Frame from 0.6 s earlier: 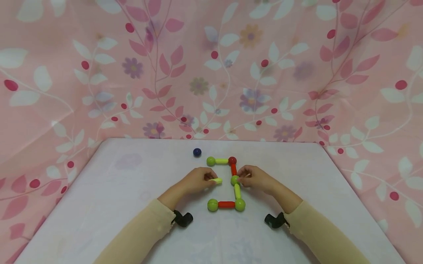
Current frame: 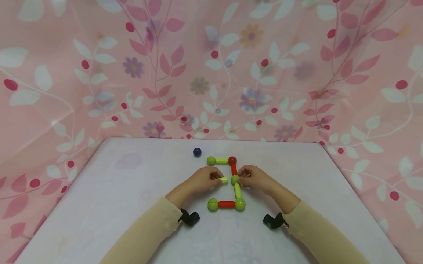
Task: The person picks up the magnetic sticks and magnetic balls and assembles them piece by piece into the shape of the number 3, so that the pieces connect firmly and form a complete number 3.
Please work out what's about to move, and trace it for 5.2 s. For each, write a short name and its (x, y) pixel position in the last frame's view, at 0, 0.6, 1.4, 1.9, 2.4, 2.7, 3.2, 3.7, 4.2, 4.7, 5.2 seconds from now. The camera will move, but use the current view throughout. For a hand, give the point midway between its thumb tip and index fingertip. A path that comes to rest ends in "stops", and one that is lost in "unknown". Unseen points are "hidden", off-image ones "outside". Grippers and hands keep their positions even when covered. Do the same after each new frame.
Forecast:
dark blue magnetic ball: (197, 152) (197, 152) (197, 152) (197, 152) (197, 152) (197, 152) (197, 152) (197, 152) (198, 152) (197, 156) (196, 163)
left hand: (221, 182) (224, 181) (224, 180) (223, 179) (216, 172) (206, 160) (197, 151) (197, 150) (198, 151) (197, 156) (196, 163)

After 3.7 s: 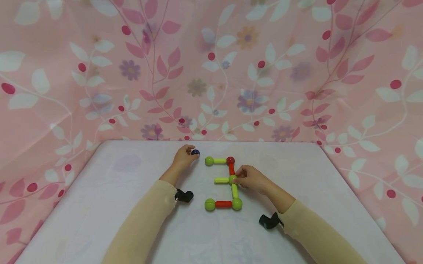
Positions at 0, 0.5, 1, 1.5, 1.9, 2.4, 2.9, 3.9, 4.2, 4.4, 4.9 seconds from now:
dark blue magnetic ball: (195, 153) (196, 153) (195, 158) (194, 164) (195, 168) (200, 174) (205, 179) (209, 180) stops
left hand: (195, 152) (196, 153) (195, 158) (195, 164) (195, 169) (200, 175) (204, 180) (209, 181) (208, 180) stops

